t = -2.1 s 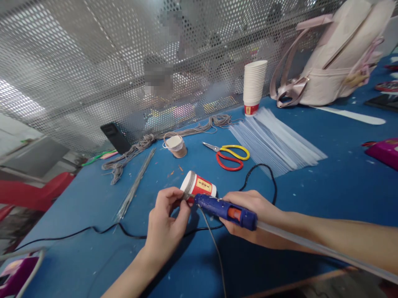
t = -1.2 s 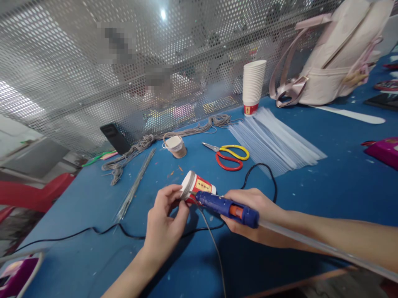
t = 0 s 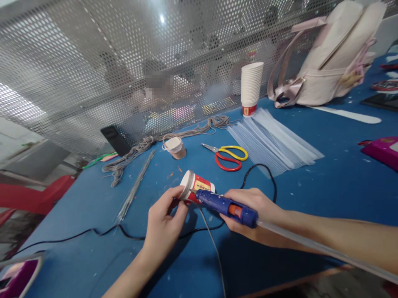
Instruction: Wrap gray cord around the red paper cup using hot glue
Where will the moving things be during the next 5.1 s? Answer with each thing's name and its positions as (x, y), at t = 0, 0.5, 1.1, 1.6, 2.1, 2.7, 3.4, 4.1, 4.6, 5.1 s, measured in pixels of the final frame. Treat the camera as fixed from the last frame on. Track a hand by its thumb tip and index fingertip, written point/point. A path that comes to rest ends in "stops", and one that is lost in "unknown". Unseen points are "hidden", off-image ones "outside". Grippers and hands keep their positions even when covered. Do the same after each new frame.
red and white paper cup: (197, 186) (195, 185) (194, 185) (193, 188) (195, 186) (193, 188) (196, 187) (193, 186) (190, 185) (183, 182)
blue hot glue gun: (226, 207) (224, 214) (226, 208) (227, 202) (225, 212) (226, 205) (225, 213) (226, 207) (230, 197) (230, 183)
gray cord strand: (209, 230) (208, 229) (208, 229) (209, 229) (209, 229) (209, 229) (209, 230) (208, 230) (206, 224) (195, 223)
left hand: (183, 201)/(190, 193) (182, 202)/(187, 193) (182, 202)/(189, 194) (181, 201)/(189, 194) (180, 201)/(188, 194) (181, 201)/(188, 195) (183, 201)/(189, 194) (181, 202)/(187, 194) (176, 198)/(182, 188) (170, 197)/(177, 187)
right hand: (225, 219)/(227, 217) (230, 224)/(226, 218) (230, 219)/(227, 215) (227, 215)/(232, 215) (227, 223)/(229, 220) (226, 218)/(229, 215) (227, 226)/(229, 223) (228, 221)/(227, 214) (233, 203)/(231, 199) (248, 182)/(234, 180)

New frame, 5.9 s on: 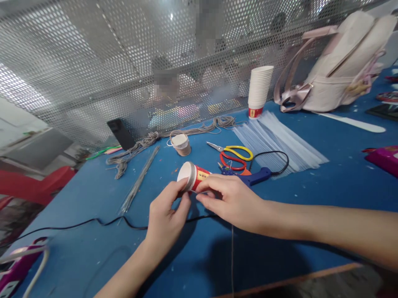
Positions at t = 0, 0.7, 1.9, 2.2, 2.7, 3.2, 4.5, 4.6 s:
red and white paper cup: (194, 177) (199, 188) (203, 195) (203, 194) (203, 195) (203, 193) (200, 190) (200, 190)
gray cord strand: (233, 236) (237, 231) (237, 229) (237, 229) (237, 229) (237, 227) stops
left hand: (187, 193)/(192, 184) (193, 195)/(199, 188) (192, 196)/(198, 193) (191, 196)/(199, 192) (189, 196)/(197, 193) (190, 194)/(194, 201) (187, 193)/(203, 190) (187, 192)/(203, 190)
right hand: (199, 197)/(197, 198) (200, 185)/(200, 190) (202, 184)/(202, 188) (202, 183)/(202, 187) (202, 185)/(204, 187) (201, 187)/(195, 177) stops

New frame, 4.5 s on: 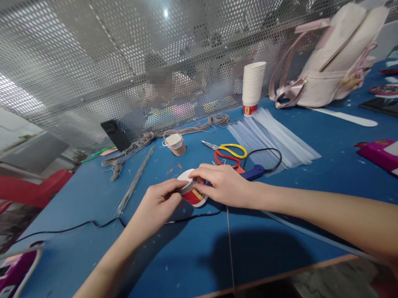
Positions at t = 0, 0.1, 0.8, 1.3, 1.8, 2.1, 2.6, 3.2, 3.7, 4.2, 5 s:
red and white paper cup: (193, 190) (193, 190) (192, 186) (190, 179) (191, 181) (189, 180) (187, 178) (190, 177) (192, 178) stops
blue hot glue gun: (248, 174) (248, 174) (248, 174) (232, 181) (232, 179) (238, 159) (224, 192) (223, 197) (222, 202) (220, 207) (222, 206)
gray cord strand: (228, 223) (228, 224) (230, 236) (224, 216) (223, 215) (223, 216) (222, 218) (226, 225) (227, 228) (229, 235) (229, 234)
left hand: (179, 194)/(195, 190) (179, 192)/(196, 190) (190, 189)/(193, 186) (184, 187)/(187, 184) (184, 189)/(187, 186) (181, 189)/(184, 188) (182, 190)/(185, 188) (186, 190)/(190, 190) stops
right hand: (194, 185)/(186, 180) (195, 184)/(187, 180) (205, 203)/(195, 202) (242, 186)/(237, 181) (247, 179)/(234, 177) (245, 172)/(233, 157) (224, 206)/(227, 205) (218, 209)/(230, 211) (221, 214)/(230, 213) (224, 217)/(224, 214) (228, 216)/(227, 213)

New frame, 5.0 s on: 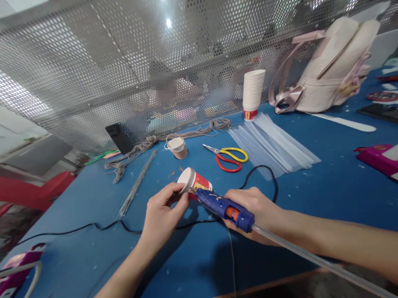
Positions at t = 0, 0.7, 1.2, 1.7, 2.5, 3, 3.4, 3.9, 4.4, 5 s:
blue hot glue gun: (224, 209) (223, 212) (226, 206) (228, 204) (230, 200) (232, 195) (226, 210) (228, 208) (226, 217) (236, 190)
gray cord strand: (230, 237) (231, 239) (229, 233) (229, 230) (227, 226) (226, 225) (230, 235) (229, 233) (231, 246) (225, 224)
right hand: (230, 219)/(228, 216) (228, 221)/(226, 219) (227, 217)/(228, 214) (226, 215)/(233, 214) (225, 212)/(239, 212) (226, 207)/(240, 210) (225, 223)/(231, 220) (226, 217)/(232, 217) (227, 226)/(225, 220) (228, 198)/(242, 203)

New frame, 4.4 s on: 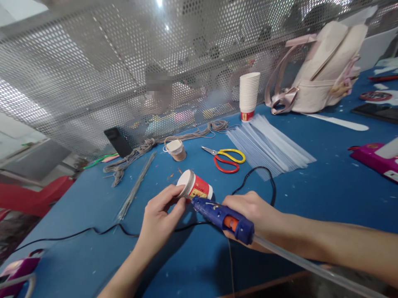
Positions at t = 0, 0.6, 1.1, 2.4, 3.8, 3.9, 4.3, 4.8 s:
red and white paper cup: (195, 185) (194, 191) (186, 184) (189, 186) (196, 197) stops
blue hot glue gun: (223, 218) (232, 191) (236, 187) (251, 183) stops
gray cord strand: (229, 247) (223, 225) (219, 225) (231, 232) (231, 230) stops
left hand: (184, 197)/(191, 192) (179, 198)/(187, 197) (175, 191)/(178, 185) (187, 198)/(190, 189) (188, 201)/(191, 195) stops
right hand: (225, 227)/(223, 221) (225, 200)/(240, 204) (250, 187)/(242, 185) (193, 192)/(187, 195) (197, 188)/(196, 190) stops

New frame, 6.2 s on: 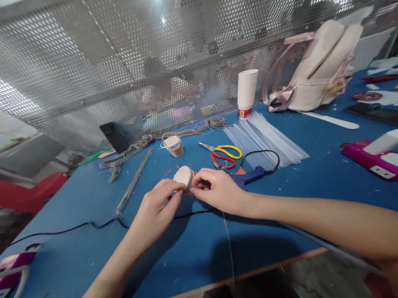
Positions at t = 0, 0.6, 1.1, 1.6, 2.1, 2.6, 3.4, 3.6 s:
red and white paper cup: (186, 180) (192, 191) (191, 189) (192, 189) (192, 188) (187, 184) (192, 185) (192, 184)
blue hot glue gun: (245, 177) (245, 177) (245, 177) (245, 177) (233, 181) (226, 158) (223, 194) (220, 195)
gray cord strand: (226, 225) (226, 227) (226, 228) (225, 231) (222, 223) (212, 224) stops
left hand: (183, 191)/(189, 191) (186, 196)/(191, 192) (186, 195)/(190, 193) (184, 194)/(186, 191) (183, 192)/(183, 190) (179, 187)/(180, 188) (187, 190)/(191, 189) (187, 190)/(191, 190)
right hand: (193, 191)/(193, 192) (196, 190)/(195, 191) (194, 194)/(195, 195) (215, 215)/(216, 210) (251, 183)/(232, 179) (225, 176)/(220, 173) (221, 203)/(229, 205) (219, 205)/(226, 207)

